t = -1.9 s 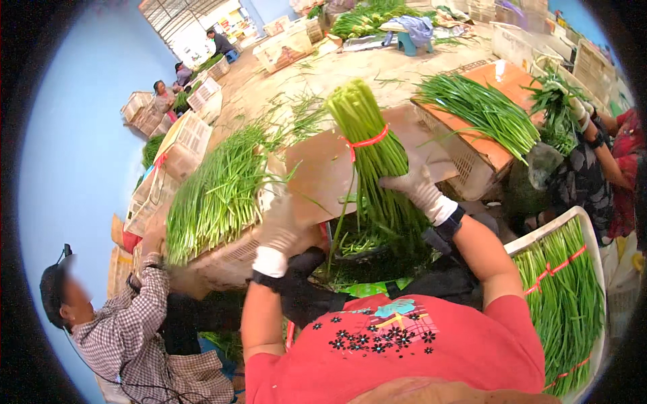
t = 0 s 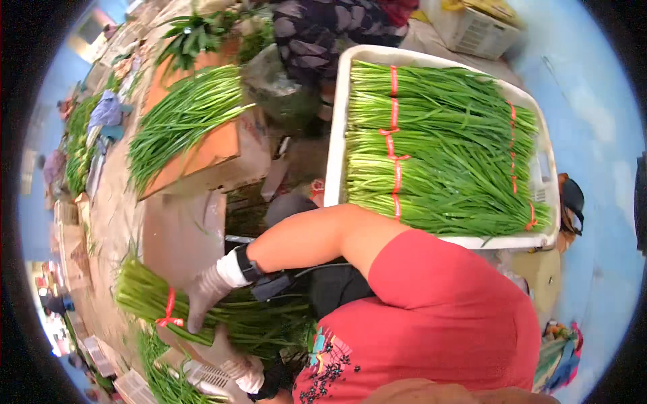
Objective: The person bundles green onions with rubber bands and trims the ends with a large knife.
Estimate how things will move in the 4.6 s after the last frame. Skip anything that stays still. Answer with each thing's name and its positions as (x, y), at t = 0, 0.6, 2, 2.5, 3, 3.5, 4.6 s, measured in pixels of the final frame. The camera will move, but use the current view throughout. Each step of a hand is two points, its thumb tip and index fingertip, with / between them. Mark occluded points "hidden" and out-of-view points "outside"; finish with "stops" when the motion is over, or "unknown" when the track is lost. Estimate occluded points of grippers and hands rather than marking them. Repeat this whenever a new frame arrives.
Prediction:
tied bundle of green onions: (217, 308) (215, 268) (420, 242) (447, 259) (461, 231) (392, 285) (392, 285)
left hand: (220, 328)/(182, 316) (245, 308)/(212, 298) (274, 394)/(278, 385) (273, 391)/(280, 386) (263, 386)/(273, 381) (275, 390)/(274, 384) outside
right hand: (201, 334)/(174, 297) (173, 289)/(170, 287) (493, 105)/(461, 60) (505, 176)/(493, 152) (495, 181)/(484, 164) (501, 165)/(492, 148) (251, 228)/(249, 228)

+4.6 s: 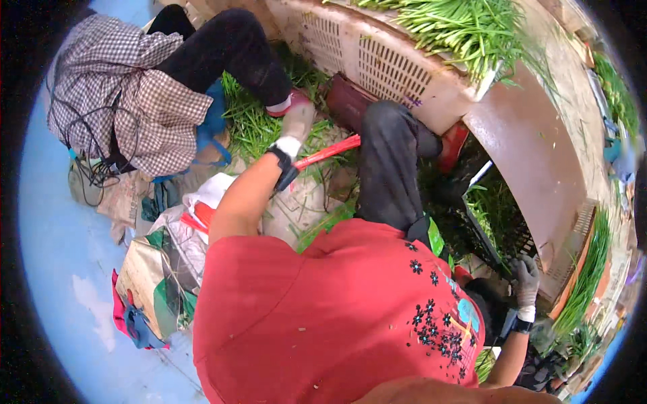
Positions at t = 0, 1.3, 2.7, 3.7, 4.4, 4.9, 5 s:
bunch of red ties: (326, 154) (430, 65) (373, 19) hidden hidden hidden hidden
single red tie: hidden hidden (550, 202) (553, 209) (560, 215) (560, 216) (556, 220)
left hand: (311, 109)/(310, 112) (432, 97)/(439, 102) (368, 40)/(368, 42) (527, 190)/(523, 182) (535, 190)/(527, 189) (540, 204)/(530, 205) (542, 212)/(531, 216)
right hand: (520, 263)/(519, 257) (529, 271)/(534, 264) (566, 232)/(560, 227) (565, 216)/(561, 217) (576, 218)/(570, 215) (575, 230)/(572, 223) (573, 232)/(570, 225)

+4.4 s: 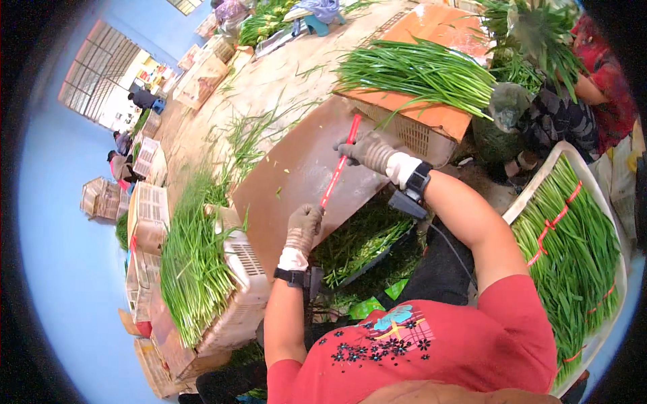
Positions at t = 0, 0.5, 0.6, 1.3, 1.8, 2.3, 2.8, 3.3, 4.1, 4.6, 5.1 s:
single red tie: (340, 167) (329, 184) (331, 193) (340, 204) (332, 210) (321, 212) (343, 231) (342, 236) (346, 230) (346, 233) (341, 234)
left hand: (320, 207)/(321, 216) (325, 211)/(330, 217) (328, 212)/(337, 219) (335, 205)/(344, 202) (327, 206)/(333, 218) (318, 210)/(333, 206) (335, 194)/(344, 197) (326, 198)/(341, 202) (336, 194)/(347, 195) (328, 198)/(342, 198) (323, 198)/(333, 198)
right hand: (333, 150)/(338, 151) (330, 171)/(330, 168) (332, 173)/(333, 171) (326, 176)/(334, 175) (325, 164)/(327, 169) (327, 169)/(330, 172) (338, 171)/(339, 172) (334, 177)/(335, 173) (333, 179)/(334, 176) (326, 171)/(326, 174) (326, 173)/(326, 175)

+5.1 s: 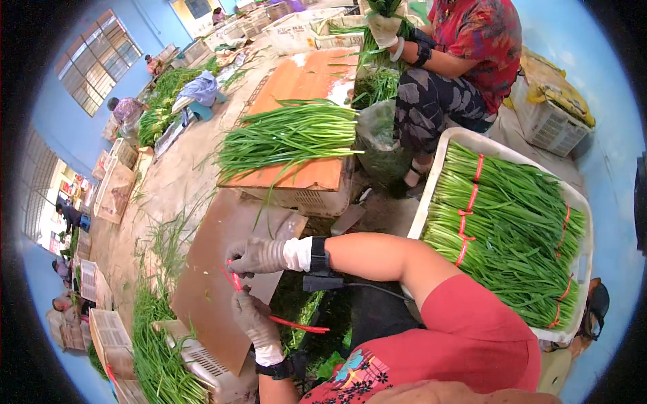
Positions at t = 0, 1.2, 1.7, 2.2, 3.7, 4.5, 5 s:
single red tie: (268, 316) (256, 219) (218, 218) (257, 268) (253, 291) stops
left hand: (239, 291)/(248, 287) outside (336, 403)/(334, 401) outside (266, 301)/(259, 283) (340, 281)/(331, 259) (341, 281)/(333, 259)
right hand: (230, 270)/(233, 270) (273, 192)/(274, 197) (273, 190)/(275, 191) (280, 222)/(284, 220) (296, 279)/(293, 266) (344, 158)/(328, 109) (339, 127)/(336, 95)

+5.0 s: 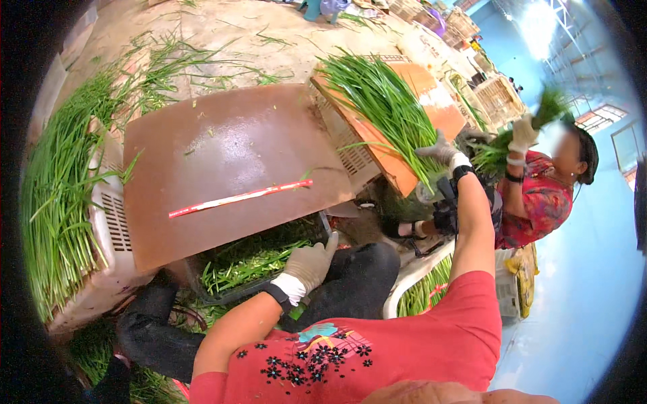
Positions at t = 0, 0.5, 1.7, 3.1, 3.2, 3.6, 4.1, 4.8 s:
loose bunch of green onions: (384, 106) (390, 120) (404, 93) (180, 271) (179, 277) (188, 180) (239, 175) (242, 166)
left hand: (322, 257)/(331, 235) (322, 254)/(333, 230) (322, 255)/(333, 227) (196, 281)/(197, 257) (209, 287)/(201, 259) (209, 230)/(192, 188) (245, 200)/(236, 169) (201, 163)/(187, 155)
right hand: (417, 152)/(434, 132) (417, 159)/(431, 147) (456, 113)/(461, 98) (208, 301)/(196, 279) (208, 311)/(187, 275) (220, 235)/(193, 191) (241, 199)/(237, 163) (282, 150)/(288, 146)

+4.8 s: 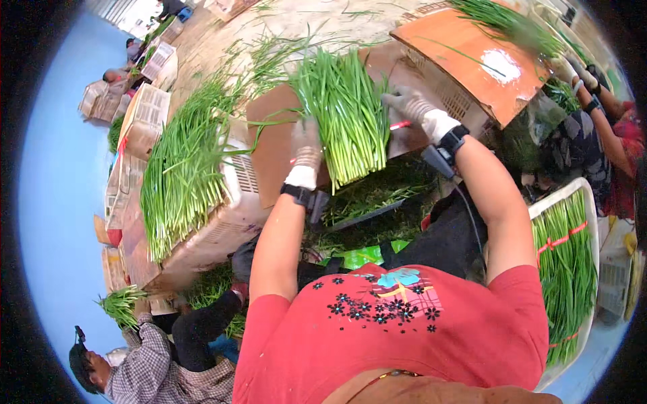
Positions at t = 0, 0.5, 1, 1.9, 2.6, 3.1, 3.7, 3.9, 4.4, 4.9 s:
single red tie: (396, 126) (314, 154) (318, 155) hidden (408, 113) (403, 114) (401, 113) (321, 138) (401, 110) (405, 110)
left hand: (317, 122)/(305, 119) (310, 162)/(301, 157) (313, 159)/(308, 155) (324, 141)/(322, 137) (327, 143)/(329, 136) (327, 140)/(329, 130) (322, 140)/(323, 137) (321, 142)/(320, 135) (319, 132)/(323, 133) (314, 128)/(317, 122)
right hand: (382, 99)/(391, 96) (394, 123)/(401, 120) (395, 125)/(401, 120) (369, 131)/(369, 125) (353, 217)/(353, 206) (332, 152)/(327, 133) (344, 121)/(344, 110) (407, 97)/(416, 93) (409, 103)/(415, 99) (419, 87)/(429, 72)

